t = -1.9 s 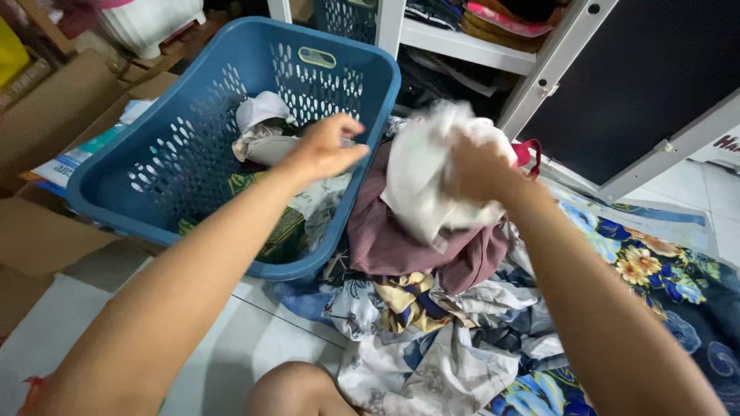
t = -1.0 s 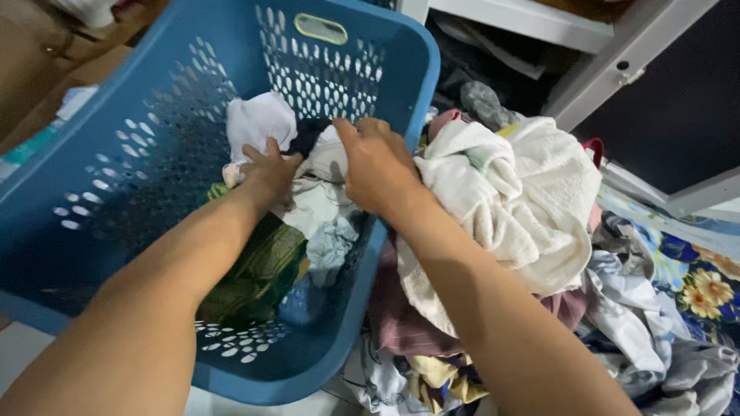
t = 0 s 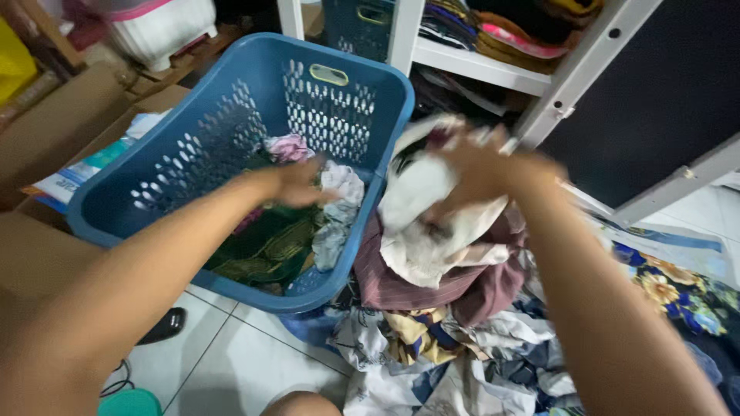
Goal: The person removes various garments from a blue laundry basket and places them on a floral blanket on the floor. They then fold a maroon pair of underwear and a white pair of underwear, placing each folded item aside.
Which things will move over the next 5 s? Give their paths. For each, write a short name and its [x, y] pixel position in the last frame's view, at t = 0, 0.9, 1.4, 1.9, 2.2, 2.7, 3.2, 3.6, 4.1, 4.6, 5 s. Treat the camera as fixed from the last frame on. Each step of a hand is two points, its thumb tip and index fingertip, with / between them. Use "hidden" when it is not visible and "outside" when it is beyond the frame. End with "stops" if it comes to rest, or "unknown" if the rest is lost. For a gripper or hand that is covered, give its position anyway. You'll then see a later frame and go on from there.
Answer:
bundle of white garments and bras: [439, 185] [501, 362] stops
green patterned prayer mat: [266, 245] [252, 229] [279, 190] [452, 171] [453, 272] [483, 262] outside stops
small pink garment: [289, 147] [289, 147] [289, 147] [289, 147] [289, 147] [289, 147] [289, 147] [289, 147] [269, 159] [314, 200] [299, 230]
small white garment: [342, 185] [342, 185] [342, 185] [342, 185] [342, 185] [342, 185] [342, 185] [342, 185] [342, 185] [342, 185] [324, 199]
left hand: [327, 204]/[321, 166] [276, 213]/[276, 212] [283, 184]/[218, 96] [453, 119]/[414, 81] [431, 279]/[427, 265] [355, 247]/[349, 222] [300, 239]/[296, 226] [298, 197]/[297, 170] [279, 195]/[275, 160] [320, 239]/[340, 215] [289, 252]/[331, 228]
right hand: [427, 214]/[430, 139] [305, 245]/[294, 168] [300, 154]/[295, 130] [458, 42]/outside [449, 215]/[480, 170] [470, 181]/[469, 115] [338, 163]/[341, 144] [313, 160]/[314, 146] [332, 138]/[322, 135] [332, 141]/[323, 136] [320, 138]/[317, 132]

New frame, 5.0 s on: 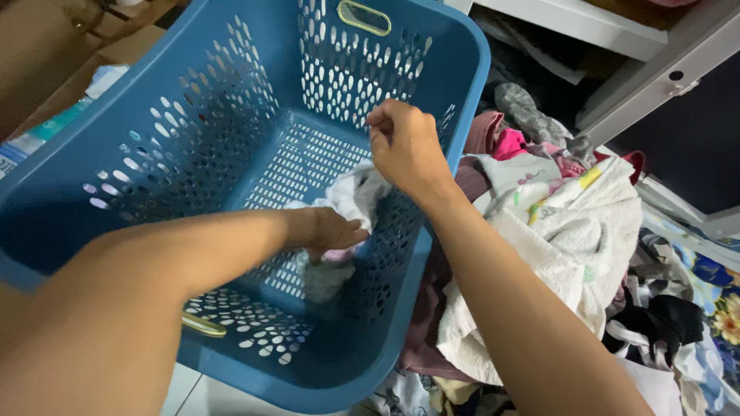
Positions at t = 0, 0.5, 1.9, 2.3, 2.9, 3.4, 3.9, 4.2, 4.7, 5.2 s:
blue laundry basket: [266, 185] [266, 185] [298, 180] [288, 185] [214, 231] [36, 356] outside hidden hidden hidden
small pink garment: [338, 251] [366, 142] [537, 212] [537, 212] [537, 212] [537, 212] hidden hidden hidden hidden
small white garment: [356, 194] [370, 181] [559, 300] [559, 300] [559, 300] [559, 300] hidden hidden hidden hidden
small gray-blue garment: [326, 277] [417, 117] [500, 227] [500, 227] hidden hidden hidden hidden hidden hidden
left hand: [312, 258]/[364, 231] [403, 116]/[416, 93] [349, 345]/[329, 303] [266, 366]/outside [224, 410]/[159, 342] outside outside unknown
right hand: [378, 129]/[374, 120] [426, 107]/[470, 57] [403, 256]/[431, 230] [410, 257]/[444, 223] [400, 295]/[436, 246] [360, 318]/[407, 229] [257, 412]/[259, 300] unknown

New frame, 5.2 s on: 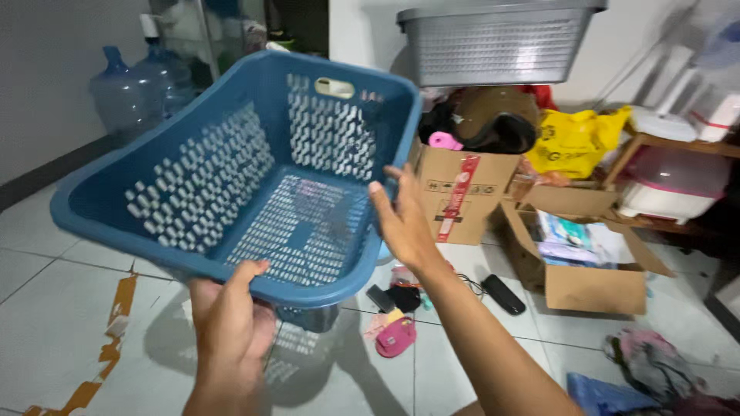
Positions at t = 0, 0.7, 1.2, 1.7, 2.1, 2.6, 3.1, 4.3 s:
blue laundry basket: [254, 185] [217, 201] [256, 222] hidden hidden hidden hidden hidden
white towel: outside outside outside outside outside outside outside [655, 288]
green patterned prayer mat: outside outside outside outside outside outside outside [728, 415]
left hand: [264, 269]/[230, 229] [238, 264]/[192, 267] [400, 216]/[388, 192] outside outside outside outside outside
right hand: [378, 189]/[391, 171] [316, 197]/[320, 189] [459, 201]/[455, 195] outside outside outside [726, 387]/[703, 375] outside

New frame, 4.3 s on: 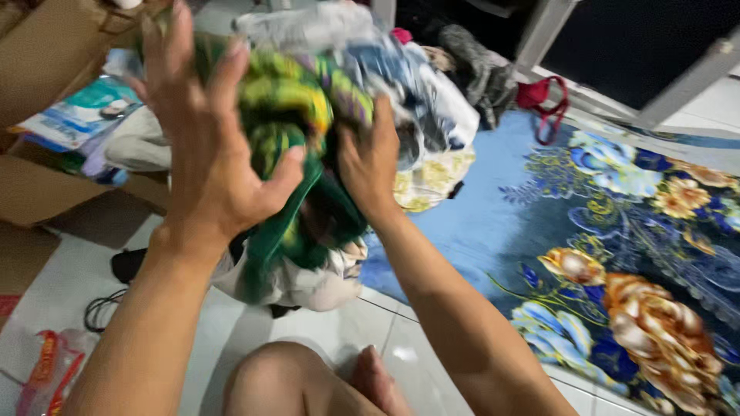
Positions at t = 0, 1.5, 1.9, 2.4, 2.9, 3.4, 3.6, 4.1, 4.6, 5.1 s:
green patterned prayer mat: [295, 162] [263, 205] stops
red bra: [543, 102] [305, 15] [274, 11] [228, 17] [193, 57] [195, 69] [195, 73] [237, 66] stops
gray patterned garment: [480, 72] [228, 32] [277, 81] [267, 55] [238, 73] [244, 90] [236, 86] hidden hidden hidden
black garment: hidden [409, 114] [409, 114] [423, 51] [343, 44] [426, 50] [360, 67] [309, 49] [329, 65] [329, 65]
white and yellow patterned garment: [430, 179] [430, 179] [430, 179] [376, 133] [366, 114] [355, 93] [297, 120] [273, 111] [284, 115] [284, 115]
olive green patterned garment: hidden [374, 53] [374, 53] [429, 83] [369, 115] [391, 41] [272, 42] [388, 124] stops
left hand: [297, 162]/[247, 84] [274, 118]/[220, 92] [269, 122]/[262, 65] [268, 114]/[249, 88] [248, 135]/[236, 106] [260, 143]/[243, 115] [258, 150]/[243, 123] [282, 151]/[261, 71] [275, 146]/[264, 82] [278, 150]/[271, 85]
right hand: [348, 134]/[368, 106] [294, 80]/[285, 35] [303, 117]/[281, 83] [388, 145]/[430, 111] [255, 113]/[253, 87] [369, 72]/[382, 52] [287, 80]/[285, 63] [271, 95]/[271, 82] [286, 130]/[288, 88] [322, 196]/[320, 181]

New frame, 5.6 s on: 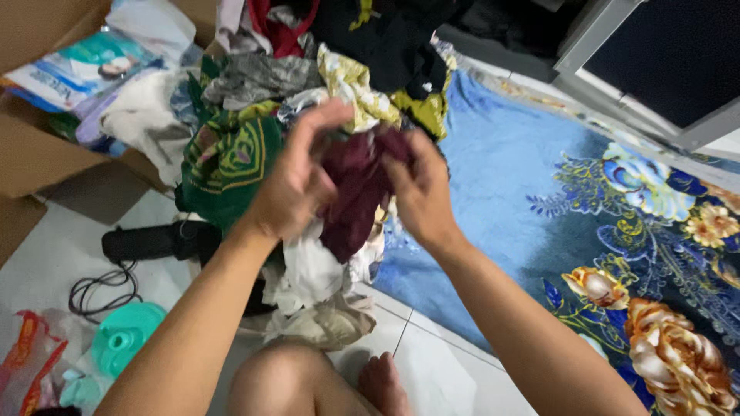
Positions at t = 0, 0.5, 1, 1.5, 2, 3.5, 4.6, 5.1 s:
maroon underwear: [358, 185] [372, 133] [403, 134] [586, 254] outside [730, 298] [627, 290] [609, 271]
left hand: [356, 192]/[344, 108] [315, 147]/[321, 129] [335, 90]/[363, 87] [565, 212]/[579, 162] outside/[738, 237] [697, 285]/[662, 184] [624, 289]/[636, 254] [594, 242]/[612, 221]
right hand: [386, 167]/[382, 154] [464, 87]/[454, 76] [517, 111]/[515, 83] [575, 244]/[595, 207] outside outside [660, 279]/[653, 267] [644, 303]/[607, 283]

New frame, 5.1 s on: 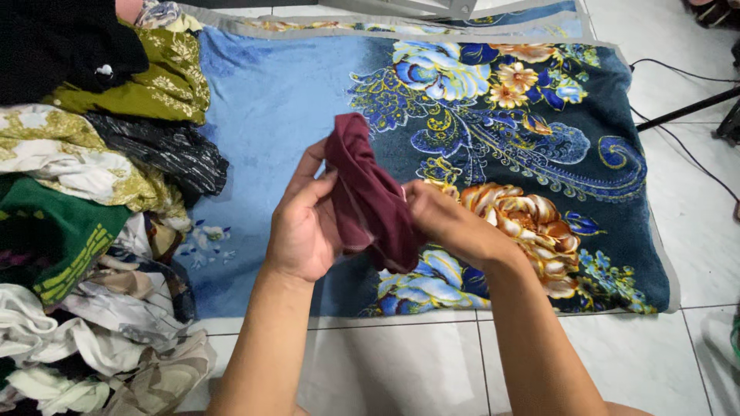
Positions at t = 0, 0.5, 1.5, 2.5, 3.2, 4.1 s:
maroon underwear: [370, 194] [374, 178] [391, 174] [389, 130] [393, 140] [396, 150]
left hand: [329, 174]/[339, 140] [343, 169]/[316, 115] [374, 141]/[361, 112] [291, 117]/[288, 89] [276, 138]/[270, 106] [271, 124]/[267, 128]
right hand: [412, 211]/[389, 203] [439, 171]/[441, 164] [453, 140]/[436, 120] [480, 136]/[485, 83] [513, 145]/[514, 110] [530, 136]/[531, 130]

